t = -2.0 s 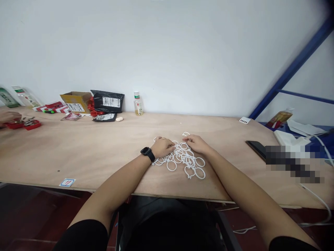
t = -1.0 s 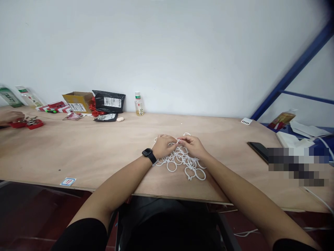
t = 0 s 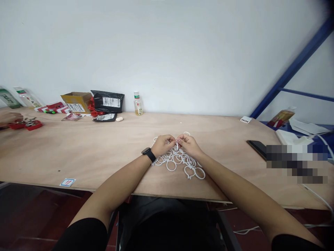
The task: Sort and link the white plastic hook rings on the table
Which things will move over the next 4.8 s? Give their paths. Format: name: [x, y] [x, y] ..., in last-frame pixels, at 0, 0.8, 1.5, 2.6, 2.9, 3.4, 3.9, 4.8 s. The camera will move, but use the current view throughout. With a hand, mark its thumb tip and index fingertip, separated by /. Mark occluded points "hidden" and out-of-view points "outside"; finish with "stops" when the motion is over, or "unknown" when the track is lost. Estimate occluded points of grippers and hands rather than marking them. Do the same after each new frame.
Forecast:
white plastic hook ring: [177, 146] [185, 132] stops
white plastic hook ring: hidden hidden [170, 143] [175, 142] [176, 143] [178, 141] [186, 134] [188, 134]
white plastic hook ring: hidden hidden hidden hidden hidden hidden [175, 151] [177, 143]
left hand: [176, 141]/[176, 143] [169, 143]/[172, 144] [170, 146]/[168, 144] [178, 143]/[177, 143] [177, 141]/[176, 141] [176, 139]/[176, 139] [176, 149]/[176, 149] [178, 146]/[178, 138]
right hand: [177, 138]/[178, 141] [188, 138]/[183, 134] [181, 144]/[177, 143] [179, 140]/[177, 139] [179, 140]/[176, 139] [181, 137]/[178, 136] [188, 137]/[185, 134] [183, 144]/[179, 143]

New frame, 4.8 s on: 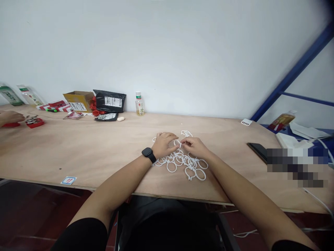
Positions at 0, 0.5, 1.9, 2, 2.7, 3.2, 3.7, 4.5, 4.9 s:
white plastic hook ring: [177, 144] [178, 145] [188, 137] [188, 137] hidden hidden hidden hidden hidden
white plastic hook ring: hidden hidden [161, 145] [161, 145] [167, 142] [176, 143] [185, 136] hidden hidden
left hand: [179, 146]/[179, 139] [179, 145]/[179, 144] [159, 140]/[161, 140] [158, 139]/[161, 141] [168, 140]/[170, 140] [177, 141]/[178, 141] [169, 134]/[171, 134] [167, 140]/[169, 141] [175, 141]/[177, 142]
right hand: [183, 144]/[180, 144] [179, 142]/[177, 141] [189, 136]/[186, 135] [188, 137]/[185, 135] [181, 141]/[177, 141] [180, 141]/[177, 140] [185, 136]/[183, 135] [179, 141]/[177, 139] [177, 142]/[175, 142]

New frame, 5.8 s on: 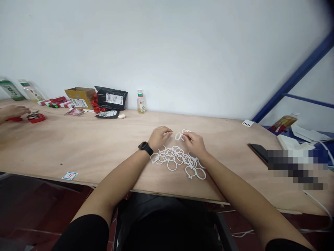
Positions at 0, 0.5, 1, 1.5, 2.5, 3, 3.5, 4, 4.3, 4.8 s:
white plastic hook ring: hidden [162, 148] [174, 140] [176, 140] [189, 136] hidden hidden hidden hidden hidden
white plastic hook ring: hidden hidden hidden hidden hidden [174, 149] [176, 141] [177, 142] [178, 143] [187, 136]
left hand: [171, 133]/[171, 133] [161, 144]/[162, 145] [171, 138]/[174, 137] [174, 137]/[177, 134] [173, 144]/[176, 143] [170, 147]/[174, 147] [175, 140]/[178, 139] [177, 140]/[177, 138] [177, 141]/[176, 142] [177, 142]/[177, 141]
right hand: [183, 136]/[180, 135] [191, 132]/[188, 130] [178, 140]/[176, 136] [179, 139]/[177, 137] [190, 135]/[186, 131] [185, 139]/[181, 137] [179, 142]/[176, 138] [180, 140]/[178, 139] [179, 141]/[177, 141] [188, 135]/[186, 132]

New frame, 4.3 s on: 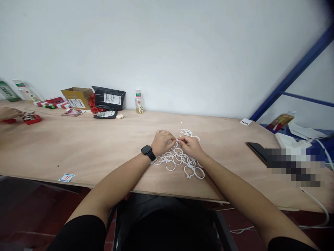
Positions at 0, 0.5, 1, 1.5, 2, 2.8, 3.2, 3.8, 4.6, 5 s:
white plastic hook ring: [176, 143] [186, 136] hidden hidden hidden hidden hidden hidden hidden hidden
white plastic hook ring: hidden hidden hidden [171, 146] [176, 143] [177, 142] [178, 140] [189, 136] hidden hidden
white plastic hook ring: hidden hidden hidden hidden hidden hidden hidden [172, 151] [174, 140] [175, 143]
left hand: [176, 141]/[175, 142] [176, 142]/[176, 141] [171, 146]/[175, 143] [170, 142]/[172, 142] [176, 139]/[177, 139] [176, 141]/[176, 142] [176, 139]/[176, 140] [172, 150]/[173, 150] [175, 142]/[175, 142] [177, 139]/[177, 141]
right hand: [178, 140]/[176, 141] [187, 134]/[185, 132] [183, 139]/[180, 138] [180, 141]/[177, 140] [178, 140]/[175, 139] [178, 140]/[177, 140] [180, 138]/[178, 138] [189, 133]/[187, 133] [179, 139]/[178, 138] [177, 139]/[177, 140]

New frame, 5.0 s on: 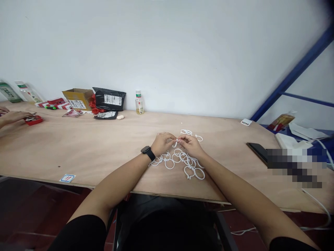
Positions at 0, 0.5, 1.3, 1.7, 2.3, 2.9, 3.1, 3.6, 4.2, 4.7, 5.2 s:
white plastic hook ring: [175, 144] [180, 136] hidden hidden hidden hidden hidden hidden hidden hidden hidden
white plastic hook ring: hidden hidden [175, 148] [174, 145] [176, 143] [187, 136] [188, 136] hidden hidden hidden hidden
white plastic hook ring: hidden hidden hidden hidden [172, 153] [172, 153] [172, 154] [176, 146] [177, 145] [189, 136] hidden
white plastic hook ring: hidden hidden hidden hidden hidden hidden hidden hidden hidden [165, 153] [170, 147]
left hand: [177, 140]/[177, 141] [176, 139]/[177, 137] [173, 148]/[172, 149] [176, 145]/[175, 142] [176, 143]/[177, 142] [173, 143]/[171, 144] [171, 150]/[171, 149] [178, 143]/[177, 141] [177, 143]/[175, 144] [164, 145]/[168, 145] [168, 142]/[167, 143]
right hand: [178, 140]/[178, 140] [184, 135]/[182, 135] [182, 147]/[177, 145] [180, 143]/[176, 142] [179, 141]/[176, 141] [188, 134]/[185, 134] [190, 135]/[187, 134] [177, 142]/[175, 141] [178, 142]/[177, 143] [189, 135]/[187, 134] [178, 145]/[175, 142]

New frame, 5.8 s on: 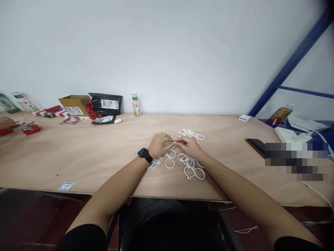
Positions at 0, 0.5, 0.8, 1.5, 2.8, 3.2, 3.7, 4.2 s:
white plastic hook ring: [173, 145] [173, 146] [180, 136] hidden hidden hidden hidden hidden
white plastic hook ring: [171, 154] [171, 154] [171, 154] [173, 143] [181, 140] [187, 136] hidden hidden
white plastic hook ring: [170, 163] [170, 163] [170, 163] [170, 163] [170, 163] [170, 154] [171, 144] [174, 146]
left hand: [174, 144]/[174, 142] [174, 142]/[175, 144] [170, 146]/[173, 144] [175, 143]/[174, 143] [175, 151]/[174, 146] [171, 152]/[171, 150] [177, 145]/[173, 142] [174, 143]/[177, 143]
right hand: [176, 143]/[174, 143] [174, 142]/[175, 143] [183, 136]/[180, 136] [176, 142]/[173, 141] [181, 138]/[179, 136] [188, 132]/[186, 131] [174, 143]/[173, 143] [177, 141]/[175, 143]

